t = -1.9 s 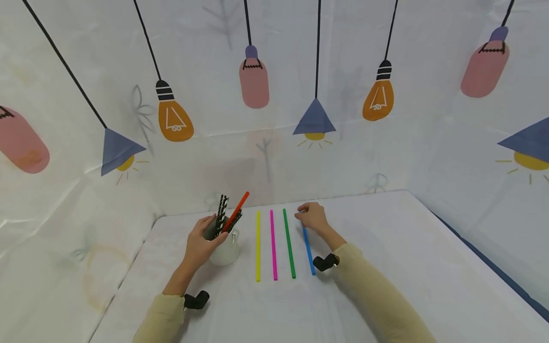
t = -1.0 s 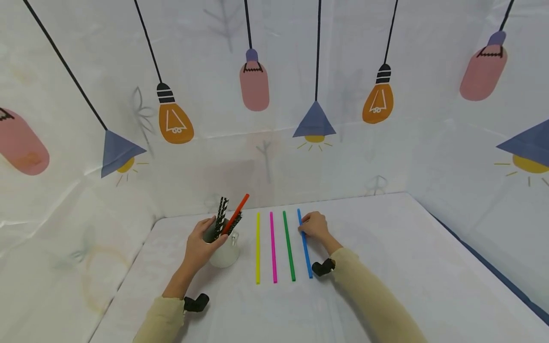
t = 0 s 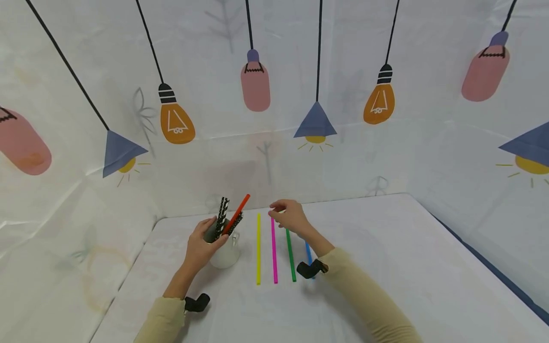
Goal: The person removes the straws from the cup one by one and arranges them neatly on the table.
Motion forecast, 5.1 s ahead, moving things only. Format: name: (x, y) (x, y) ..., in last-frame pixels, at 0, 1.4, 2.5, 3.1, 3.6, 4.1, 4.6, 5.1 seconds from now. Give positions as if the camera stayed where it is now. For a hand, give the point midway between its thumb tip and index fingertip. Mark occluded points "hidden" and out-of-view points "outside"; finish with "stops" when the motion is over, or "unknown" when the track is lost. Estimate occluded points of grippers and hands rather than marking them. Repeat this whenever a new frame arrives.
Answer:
red-orange straw: (230, 226) (283, 188) (322, 225) (321, 238) (319, 242) stops
right hand: (270, 213) (304, 164) (322, 197) (317, 215) (316, 220) stops

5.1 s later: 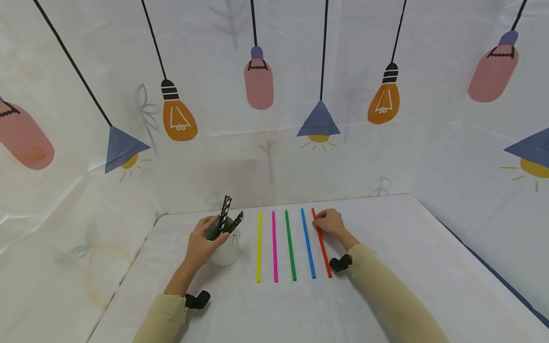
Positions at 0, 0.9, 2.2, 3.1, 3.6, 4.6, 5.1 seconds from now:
black patterned straw: hidden hidden (233, 227) (231, 228) (234, 225) (289, 199) (310, 207)
right hand: (317, 223) (318, 222) (238, 221) (235, 225) (246, 206) (300, 173) (319, 179)

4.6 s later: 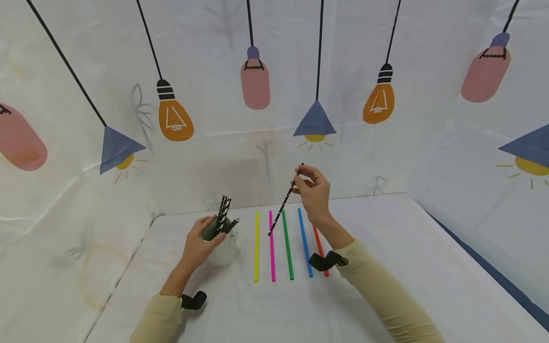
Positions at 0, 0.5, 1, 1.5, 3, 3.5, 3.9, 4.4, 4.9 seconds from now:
black patterned straw: (286, 199) (307, 207) (325, 210) (331, 221) (326, 231) stops
right hand: (297, 172) (315, 179) (329, 189) (331, 201) (323, 217) stops

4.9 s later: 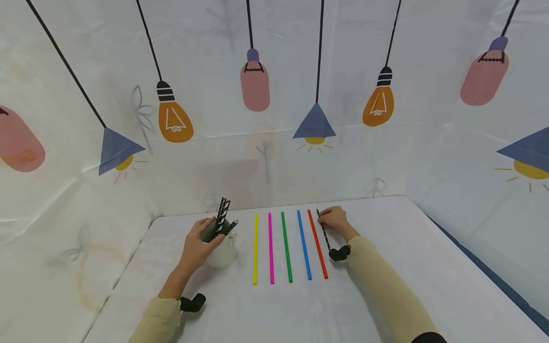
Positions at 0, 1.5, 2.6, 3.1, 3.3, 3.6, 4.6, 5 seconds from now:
black patterned straw: hidden (229, 230) (229, 231) (228, 230) (228, 229) (229, 227) (297, 201) (319, 208)
right hand: (321, 220) (290, 211) (226, 235) (228, 232) (228, 228) (230, 215) (296, 178) (317, 188)

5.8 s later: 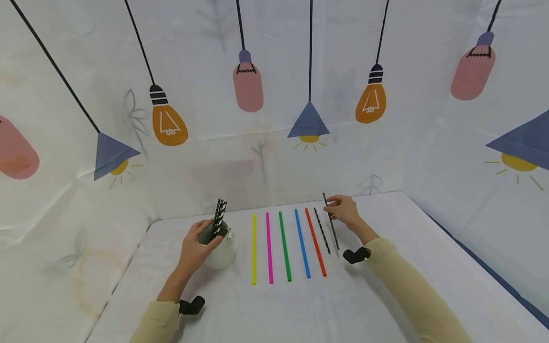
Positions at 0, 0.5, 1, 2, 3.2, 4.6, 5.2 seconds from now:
right hand: (328, 205) (328, 213) (328, 216) (326, 218) (326, 215) (221, 240) (226, 225)

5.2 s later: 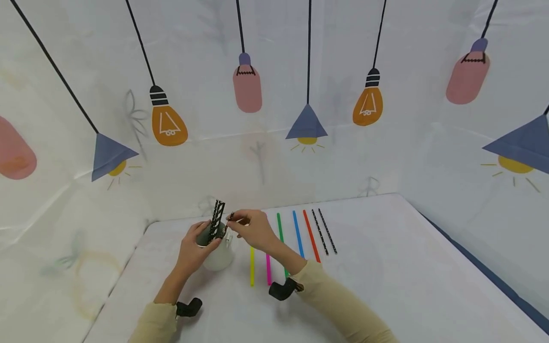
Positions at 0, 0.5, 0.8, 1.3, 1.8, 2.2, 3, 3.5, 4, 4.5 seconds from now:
black patterned straw: (225, 232) (256, 195) (284, 199) (315, 204) (335, 214) (338, 223) (337, 230) stops
right hand: (226, 225) (259, 179) (288, 173) (318, 185) (334, 198) (336, 209) (334, 220) stops

